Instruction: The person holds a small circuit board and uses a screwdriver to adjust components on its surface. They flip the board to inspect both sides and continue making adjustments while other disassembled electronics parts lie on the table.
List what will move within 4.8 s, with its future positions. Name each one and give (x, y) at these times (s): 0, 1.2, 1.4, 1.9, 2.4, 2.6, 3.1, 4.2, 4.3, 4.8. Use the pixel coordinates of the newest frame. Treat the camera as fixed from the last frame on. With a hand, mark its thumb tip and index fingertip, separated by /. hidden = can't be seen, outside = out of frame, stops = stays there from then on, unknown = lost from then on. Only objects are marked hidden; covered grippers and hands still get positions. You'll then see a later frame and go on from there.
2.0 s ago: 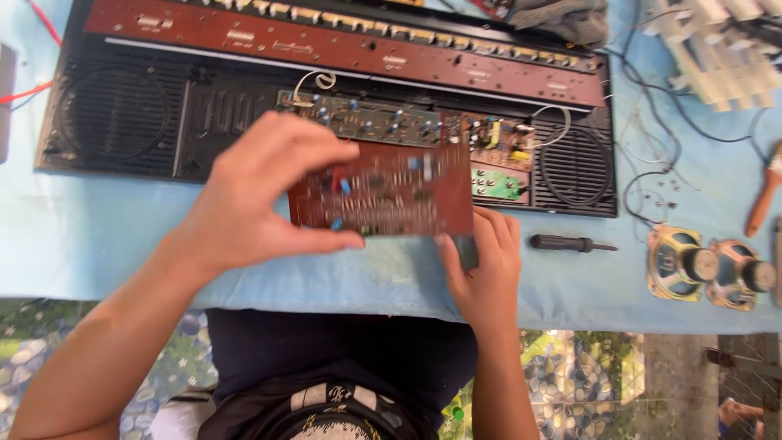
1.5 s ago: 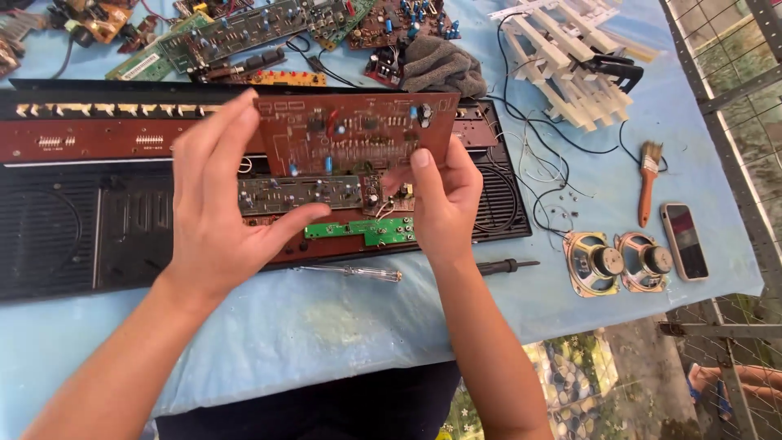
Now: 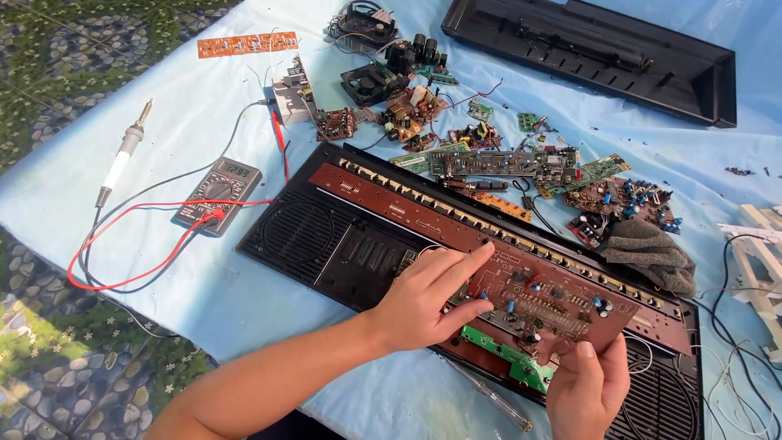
small brown circuit board with green underside: (546, 306) (546, 306) (546, 305) (546, 306) (546, 305) (547, 305) (546, 300) (539, 291) (534, 289) (529, 299)
left hand: (489, 308)/(487, 250) (488, 307)/(485, 250) (489, 308)/(485, 251) (488, 308)/(486, 252) (489, 307)/(487, 250) (490, 307)/(488, 251) (492, 305)/(490, 246) (500, 304)/(493, 237) (503, 307)/(498, 236) (503, 325)/(502, 252)
right hand: (584, 344)/(578, 340) (577, 343)/(577, 327) (581, 346)/(579, 324) (579, 344)/(576, 329) (581, 345)/(579, 326) (589, 349)/(583, 317) (581, 343)/(578, 325) (574, 337)/(574, 314) (572, 337)/(572, 311) (566, 339)/(557, 314)

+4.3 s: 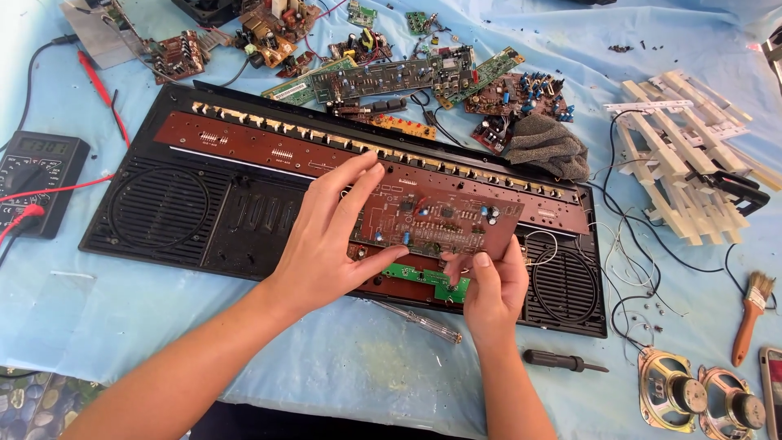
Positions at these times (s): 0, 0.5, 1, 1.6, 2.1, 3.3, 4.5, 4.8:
small brown circuit board with green underside: (437, 216) (433, 229) (436, 235) (324, 153) (362, 183) (305, 238) (319, 267) (328, 245)
clear-handled tester screwdriver: (415, 319) (415, 319) (415, 319) (406, 317) (534, 249) (429, 269) (374, 296) (388, 295)
left hand: (407, 244)/(381, 169) (410, 263)/(391, 186) (413, 267)/(396, 189) (266, 184)/(379, 175) (360, 252)/(343, 143) (187, 216)/(293, 192) (325, 362)/(365, 238) (373, 342)/(388, 227)
right hand: (482, 253)/(480, 227) (475, 259)/(465, 234) (488, 264)/(475, 233) (408, 328)/(427, 318) (528, 262)/(525, 247) (421, 265)/(422, 246) (384, 302)/(365, 289) (394, 291)/(371, 285)

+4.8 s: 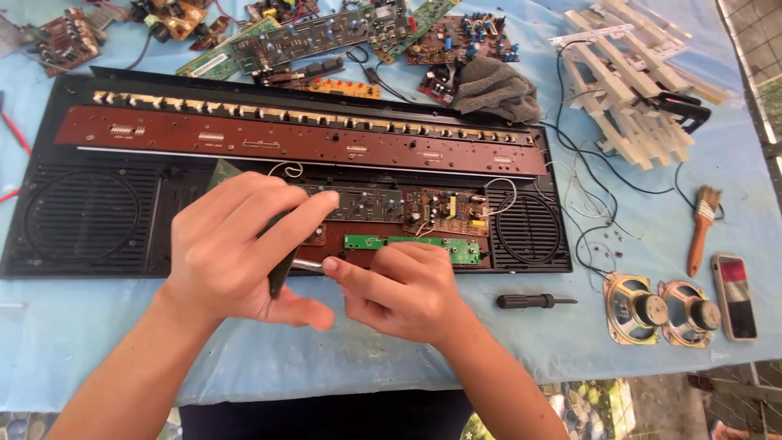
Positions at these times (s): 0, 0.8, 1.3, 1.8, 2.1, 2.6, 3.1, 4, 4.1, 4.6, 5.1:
small brown circuit board with green underside: (263, 232) (246, 238) (247, 233) (247, 236) (240, 238) (243, 242) (238, 243) (259, 241) (274, 250) (319, 289) (313, 286)
clear-handled tester screwdriver: (348, 273) (322, 273) (317, 274) (313, 273) (311, 279) (308, 278) (313, 282) (342, 269) (368, 248) (406, 217) (285, 170)
left hand: (328, 327)/(331, 202) (83, 239)/(235, 191) (111, 248)/(239, 203) (122, 232)/(243, 201) (119, 245)/(239, 203) (121, 241)/(242, 205) (119, 249)/(241, 209) (131, 230)/(260, 202) (153, 211)/(280, 197) (235, 189)/(362, 231) (230, 191)/(358, 238)
right hand: (356, 267)/(328, 265) (336, 281)/(320, 261) (328, 284)/(312, 268) (332, 282)/(311, 267) (327, 289)/(315, 274) (328, 287)/(311, 270) (328, 294)/(318, 277) (359, 281)/(369, 263) (379, 262)/(397, 250) (484, 186)/(470, 184) (293, 136)/(297, 99)

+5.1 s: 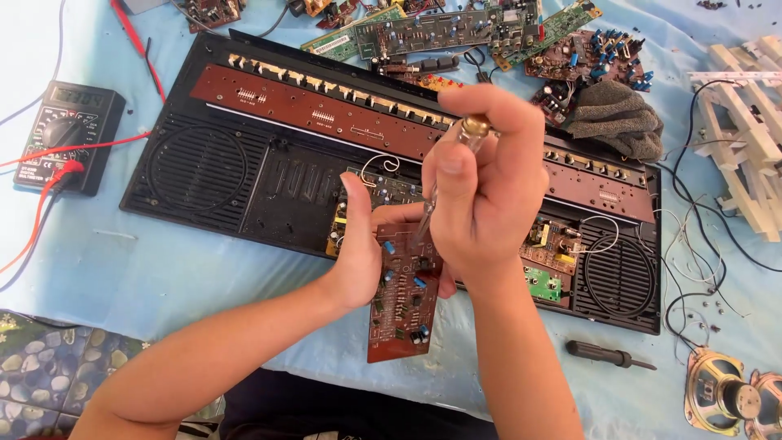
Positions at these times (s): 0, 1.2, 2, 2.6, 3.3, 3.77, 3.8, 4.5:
small brown circuit board with green underside: (404, 291) (406, 288) (409, 290) (408, 286) (403, 282) (403, 275) (400, 277) (391, 280)
clear-handled tester screwdriver: (445, 183) (458, 177) (448, 144) (455, 137) (460, 169) (466, 296) (458, 299) (420, 320)
left hand: (348, 180)/(455, 251) (361, 179)/(452, 227) (379, 190)/(449, 215) (365, 185)/(438, 227) (345, 173)/(434, 207) (310, 168)/(418, 217) (311, 168)/(418, 217) (285, 205)/(406, 228)
right hand: (457, 148)/(453, 105) (452, 136)/(456, 126) (438, 117)/(434, 113) (443, 114)/(443, 108) (441, 154)/(450, 125) (435, 305)/(487, 301) (433, 310)/(476, 309) (429, 337)/(416, 312)

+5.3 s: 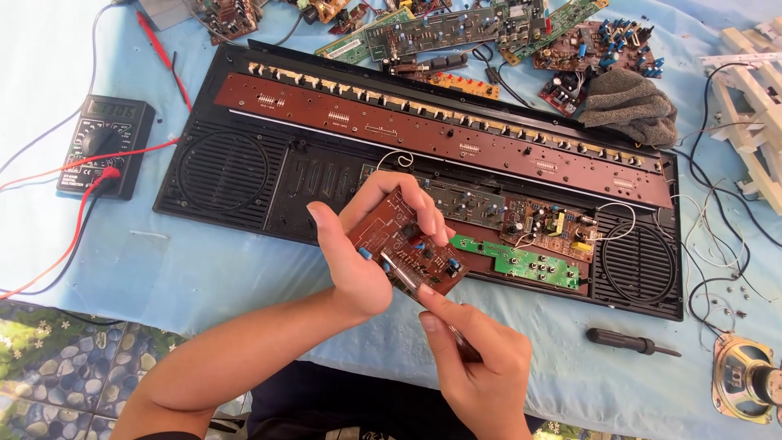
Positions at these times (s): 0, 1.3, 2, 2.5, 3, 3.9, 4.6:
small brown circuit board with green underside: (404, 249) (392, 255) (394, 254) (392, 259) (395, 265) (384, 259) (380, 258)
left hand: (314, 205)/(417, 211) (292, 234)/(394, 219) (297, 229)/(396, 219) (296, 239)/(397, 223) (303, 228)/(401, 221) (280, 212)/(382, 213) (286, 220)/(386, 216)

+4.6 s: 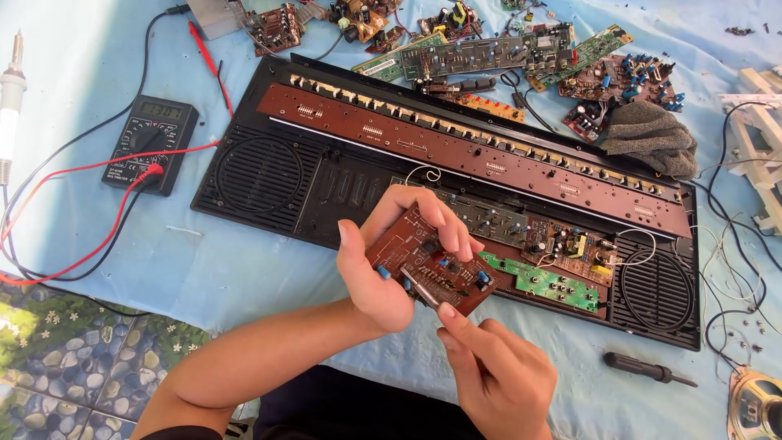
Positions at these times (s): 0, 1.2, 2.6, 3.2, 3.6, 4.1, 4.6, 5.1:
small brown circuit board with green underside: (429, 265) (462, 301) (496, 263) (524, 288) (538, 303) (538, 308) (543, 309) (516, 307)
clear-handled tester screwdriver: (450, 318) (430, 328) (580, 280) (626, 293) (629, 317) (638, 317) (639, 316) (626, 317)
left hand: (345, 223)/(434, 227) (384, 287)/(495, 303) (464, 174)/(514, 173) (310, 357)/(334, 375) outside/(331, 439) outside/(328, 439) outside (391, 273)/(407, 297)
right hand: (449, 331)/(448, 309) (438, 337)/(438, 315) (563, 291)/(564, 279) (598, 311)/(596, 298) (615, 319)/(604, 307) (615, 319)/(609, 307) (596, 307)/(599, 288) (600, 323)/(599, 310)

